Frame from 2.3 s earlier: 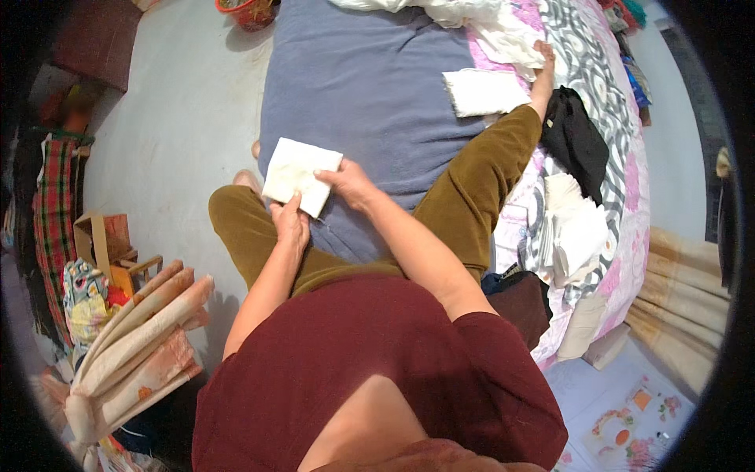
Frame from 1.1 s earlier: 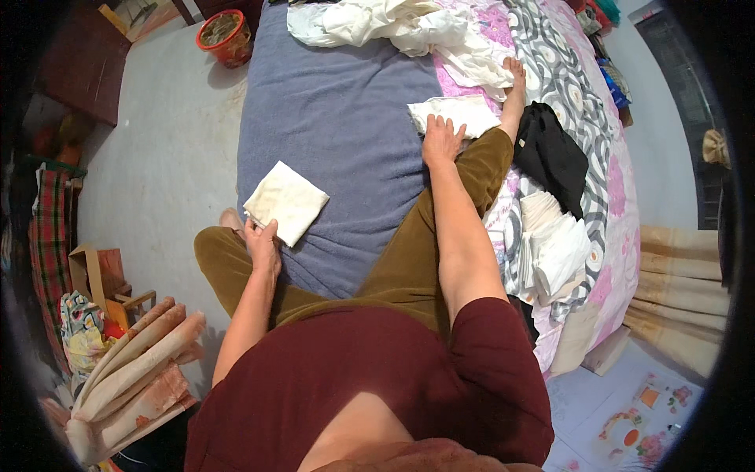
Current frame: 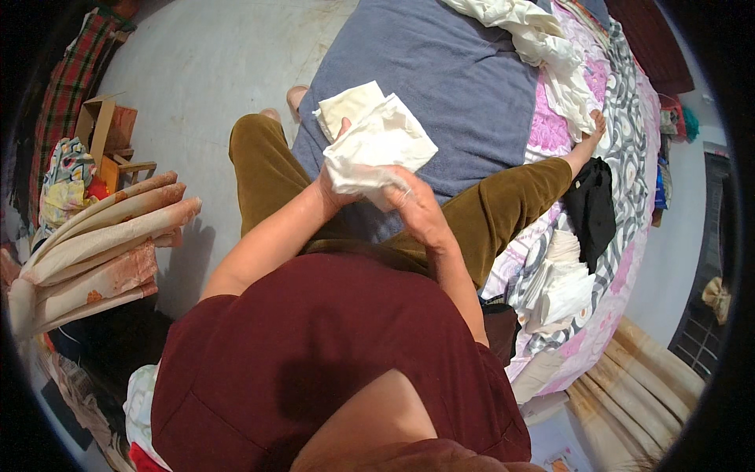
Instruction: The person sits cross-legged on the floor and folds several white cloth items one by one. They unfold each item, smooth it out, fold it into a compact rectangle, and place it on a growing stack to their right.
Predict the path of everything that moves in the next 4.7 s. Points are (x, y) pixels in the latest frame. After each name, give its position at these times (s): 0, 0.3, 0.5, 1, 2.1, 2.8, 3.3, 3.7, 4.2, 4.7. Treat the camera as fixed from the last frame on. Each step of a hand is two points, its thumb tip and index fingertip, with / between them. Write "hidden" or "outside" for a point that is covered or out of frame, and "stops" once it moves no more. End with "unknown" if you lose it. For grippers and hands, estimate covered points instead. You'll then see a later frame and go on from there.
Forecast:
folded white cloth bundle with frayed edges: (380, 147) (387, 148) (383, 156) (375, 133) (372, 125) (527, 122) stops
large thin white cloth: (572, 94) (572, 94) (572, 94) (572, 94) (572, 94) (572, 94) (572, 94) (588, 100) (399, 74) (382, 119)
left hand: (341, 117)/(392, 122) (328, 115)/(391, 114) (334, 136)/(389, 125) (348, 111)/(368, 110) (369, 146)/(362, 98) (348, 131)/(344, 102) (345, 139)/(344, 111) (351, 141)/(352, 114) (342, 141)/(342, 119) (338, 123)/(341, 118)
right hand: (385, 188)/(371, 171) (412, 151)/(401, 134) (410, 153)/(400, 139) (395, 141)/(415, 126) (377, 130)/(386, 134) (524, 136)/(534, 145) (566, 124)/(566, 126) (582, 113)/(592, 109) (406, 123)/(396, 124) (408, 159)/(423, 144)

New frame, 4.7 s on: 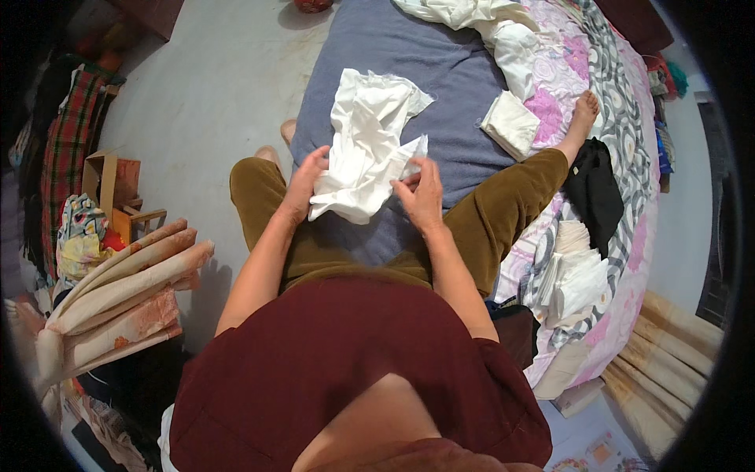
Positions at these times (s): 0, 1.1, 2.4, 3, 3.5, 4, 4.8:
large thin white cloth: (368, 144) (393, 147) (351, 163) (361, 182) (364, 175) (366, 181) (359, 206)
left hand: (325, 156)/(330, 149) (267, 187)/(265, 167) (222, 234)/(230, 228) (271, 177)/(272, 150) (364, 195)/(337, 147) (362, 143)/(335, 110) (361, 118)/(391, 125)
right hand: (400, 179)/(411, 161) (538, 144)/(540, 137) (487, 238)/(480, 232) (463, 156)/(468, 141) (460, 115)/(459, 114) (447, 120)/(435, 109) (429, 152)/(417, 142)

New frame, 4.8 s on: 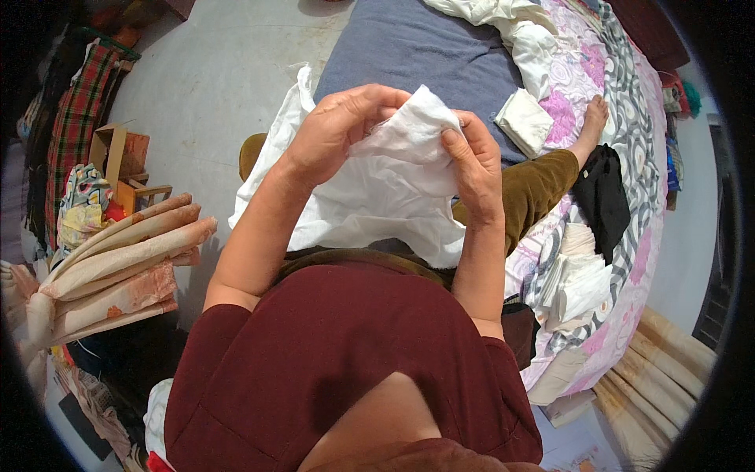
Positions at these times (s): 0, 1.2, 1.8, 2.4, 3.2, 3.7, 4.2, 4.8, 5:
large thin white cloth: (372, 179) (369, 181) (386, 175) (383, 168) (381, 160) (390, 159) outside (371, 151) (376, 161)
left hand: (381, 89)/(410, 102) (385, 99)/(386, 68) (366, 84)/(374, 50) (335, 72)/(336, 55) (277, 35)/(273, 21) (230, 30)/(224, 24) unknown
right hand: (446, 132)/(434, 121) (427, 158)/(424, 152) (464, 153)/(474, 154) (472, 163)/(473, 163) (500, 191)/(500, 185) (529, 196)/(522, 191) unknown

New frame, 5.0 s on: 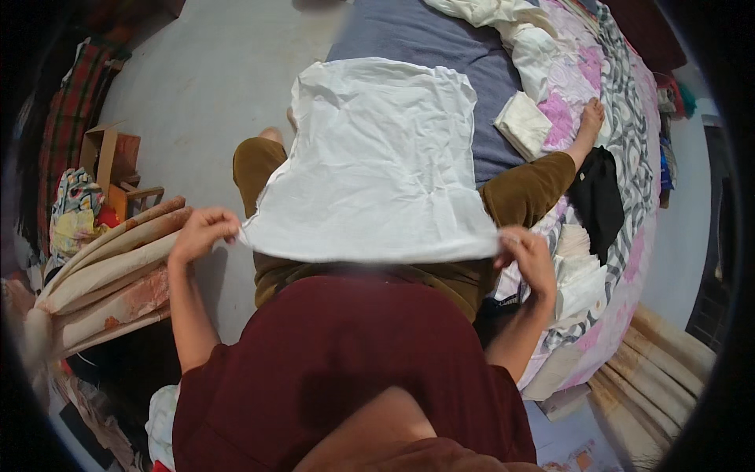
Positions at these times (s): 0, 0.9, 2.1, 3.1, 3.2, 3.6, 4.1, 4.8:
large thin white cloth: (377, 165) (390, 119) (392, 127) (394, 158) (393, 175) (371, 137) (383, 138) (386, 135)
left hand: (234, 222)/(236, 223) (301, 67)/(301, 69) (209, 88)/(206, 77) (135, 154)/(124, 145) (125, 150)/(114, 141) (258, 68)/(259, 62) (358, 90)/(367, 67) (400, 154)/(399, 117)
right hand: (506, 238)/(499, 238) (490, 88)/(489, 86) (582, 176)/(581, 166) (602, 206)/(617, 196) (595, 194)/(610, 184) (494, 116)/(494, 106) (476, 117)/(477, 110) (447, 184)/(463, 175)

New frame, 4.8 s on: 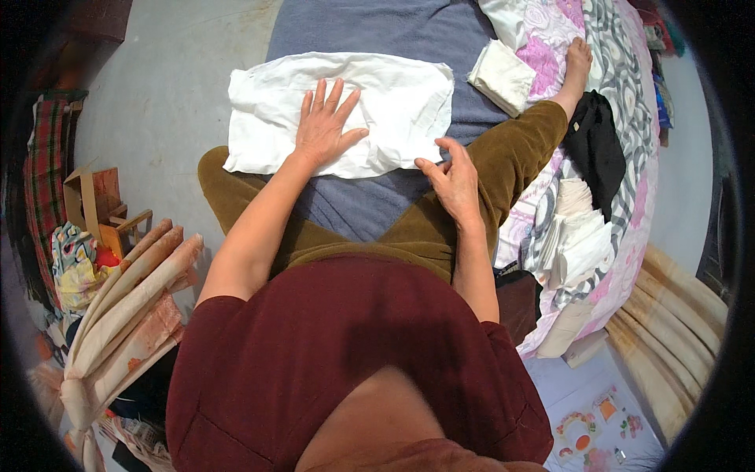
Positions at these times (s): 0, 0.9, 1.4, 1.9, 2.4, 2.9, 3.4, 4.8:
large thin white cloth: (348, 114) (343, 119) (341, 116) (331, 113) (335, 115) (325, 120) stops
left hand: (366, 131)/(358, 92) (366, 130)/(355, 89) (373, 140)/(366, 95) (391, 158)/(389, 119) (265, 136)/(236, 120) (213, 145)/(214, 133) (233, 168)/(229, 164) (224, 175)/(222, 150)
right hand: (422, 159)/(439, 144) (458, 174)/(457, 161) (444, 116)/(461, 112) (383, 105)/(387, 79) (375, 120)/(386, 90) stops

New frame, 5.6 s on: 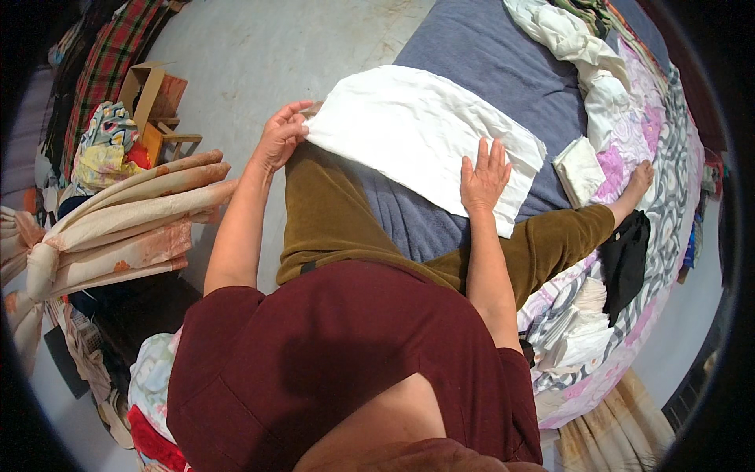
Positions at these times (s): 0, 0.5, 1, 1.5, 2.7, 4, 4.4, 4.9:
large thin white cloth: (427, 139) (425, 136) (434, 143) (439, 121) (440, 135) (443, 129) stops
left hand: (305, 128)/(311, 105) (338, 92)/(318, 78) (363, 89)/(361, 91) (336, 47)/(334, 29) (350, 86)/(345, 72) (363, 68)/(361, 70) (357, 86)/(351, 90) (354, 102)/(348, 100)

